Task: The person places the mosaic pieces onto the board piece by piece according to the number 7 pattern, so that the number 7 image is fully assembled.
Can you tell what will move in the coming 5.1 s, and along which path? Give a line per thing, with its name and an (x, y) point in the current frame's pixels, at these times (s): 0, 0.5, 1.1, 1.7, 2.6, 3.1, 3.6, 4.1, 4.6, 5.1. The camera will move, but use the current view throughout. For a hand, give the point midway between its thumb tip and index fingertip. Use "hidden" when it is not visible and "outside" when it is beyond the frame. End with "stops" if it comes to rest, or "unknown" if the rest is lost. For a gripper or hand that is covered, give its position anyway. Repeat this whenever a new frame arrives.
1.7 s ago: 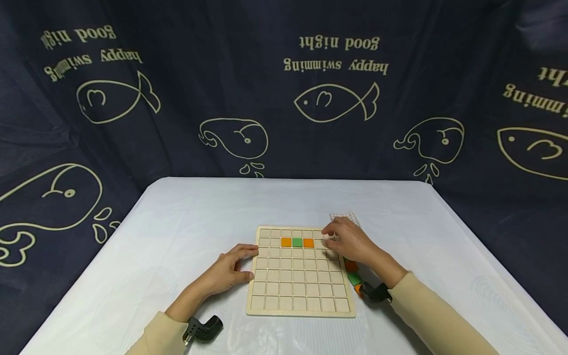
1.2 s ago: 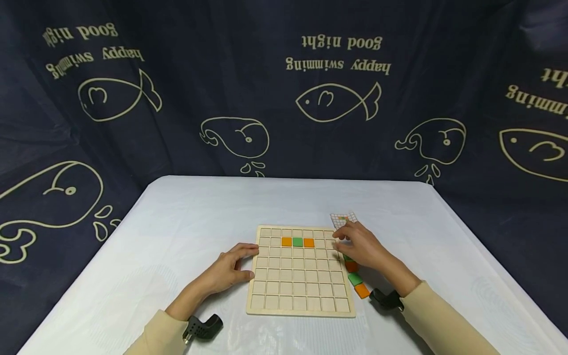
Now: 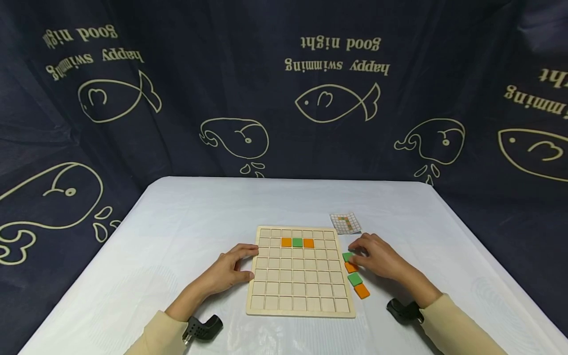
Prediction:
green square mosaic tile: (348, 256) (348, 256) (348, 257) (349, 257) (342, 250) (334, 246) (326, 245) (320, 247) (314, 247) (310, 247)
right hand: (352, 256) (352, 258) (353, 260) (354, 259) (348, 252) (339, 249) (330, 248) (323, 250) (318, 250) (313, 248)

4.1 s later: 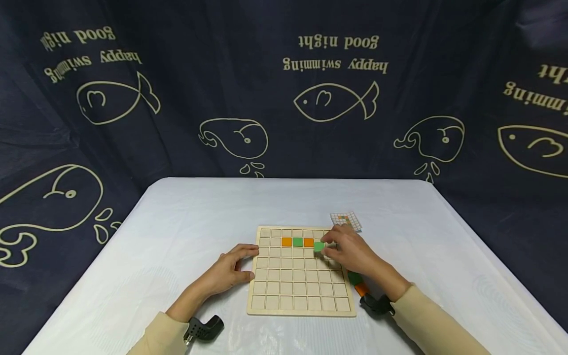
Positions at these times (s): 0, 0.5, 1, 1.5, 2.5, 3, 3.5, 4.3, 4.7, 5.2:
green square mosaic tile: (319, 247) (313, 246) (310, 246) (310, 249) stops
right hand: (323, 249) (318, 249) (313, 248) (313, 250) (313, 254) (313, 254) (313, 252) (323, 249) (328, 250) (337, 253)

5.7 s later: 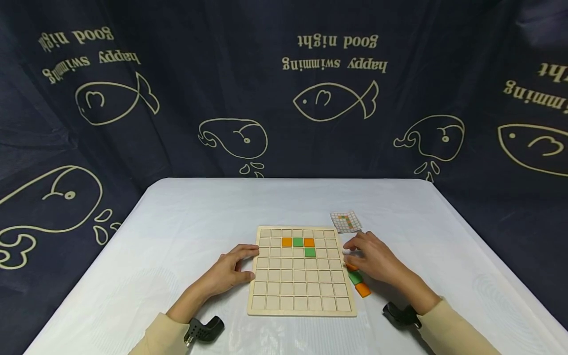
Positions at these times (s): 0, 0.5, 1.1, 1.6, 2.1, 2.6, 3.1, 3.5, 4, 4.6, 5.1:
orange square mosaic tile: (351, 267) (351, 267) (351, 267) (351, 267) (352, 265) (352, 265) (351, 264) (350, 261) (342, 261) (331, 261) (321, 262)
right hand: (347, 256) (354, 259) (359, 265) (359, 267) (357, 267) (357, 267) (358, 266) (355, 264) (346, 264) (336, 262) (326, 262)

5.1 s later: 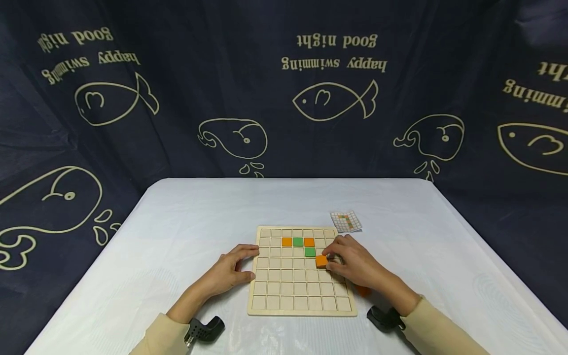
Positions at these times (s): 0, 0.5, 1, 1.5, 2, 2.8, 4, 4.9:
right hand: (326, 262) (320, 263) (317, 264) (315, 264) (314, 265) (315, 263) (343, 263) (361, 273)

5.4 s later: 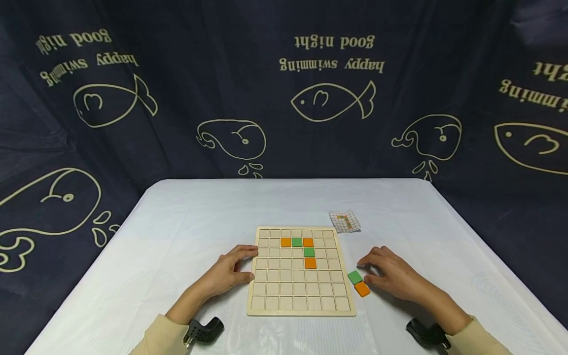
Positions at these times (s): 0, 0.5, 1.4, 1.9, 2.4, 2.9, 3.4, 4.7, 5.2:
green square mosaic tile: (355, 277) (355, 277) (355, 276) (354, 274) (344, 272) (333, 272) (325, 273) (313, 274) (312, 274)
right hand: (363, 275) (361, 278) (359, 278) (358, 276) (348, 274) (338, 274) (330, 274) (318, 275) (316, 277)

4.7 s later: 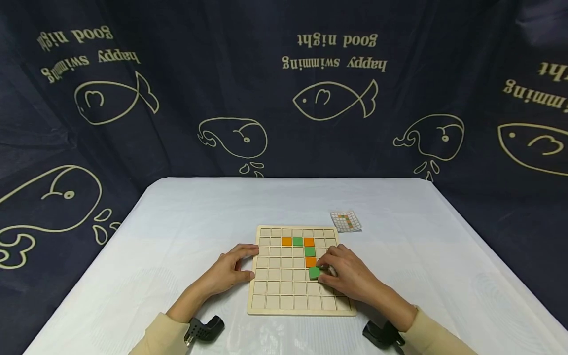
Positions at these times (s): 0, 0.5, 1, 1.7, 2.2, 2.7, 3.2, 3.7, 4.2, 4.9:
right hand: (319, 275) (316, 277) (316, 277) (319, 274) (331, 269) (346, 275) (355, 280) (361, 288) (364, 292) (366, 295)

